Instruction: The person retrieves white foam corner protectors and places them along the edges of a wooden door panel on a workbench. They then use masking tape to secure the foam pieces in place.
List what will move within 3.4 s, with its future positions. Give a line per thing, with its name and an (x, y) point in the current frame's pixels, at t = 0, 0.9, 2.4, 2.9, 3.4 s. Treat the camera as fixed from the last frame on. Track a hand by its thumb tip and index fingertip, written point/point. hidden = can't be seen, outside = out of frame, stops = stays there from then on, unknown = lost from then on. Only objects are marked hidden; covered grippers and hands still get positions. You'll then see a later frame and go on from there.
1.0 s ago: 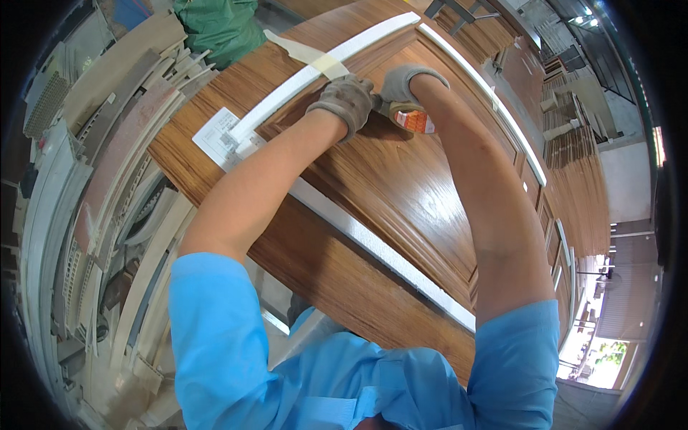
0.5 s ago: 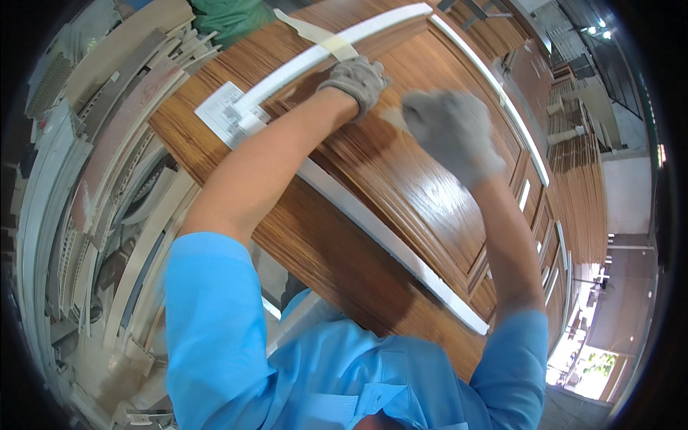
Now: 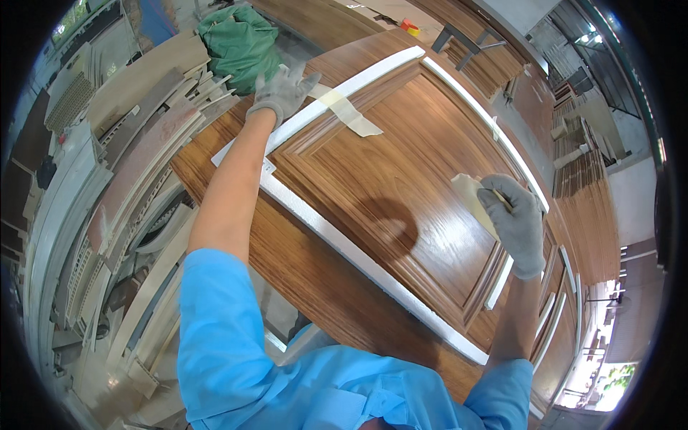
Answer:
roll of beige masking tape: (479, 205) (419, 304) (428, 197) (415, 215) (422, 201)
left hand: (321, 91)/(307, 80) (345, 284)/(338, 285) (361, 322)/(347, 291) (386, 241)/(374, 234) (376, 246)/(385, 237)
right hand: (484, 192)/(482, 188) (439, 333)/(404, 241) (386, 234)/(388, 207) (409, 231)/(404, 206) (423, 208)/(420, 197)

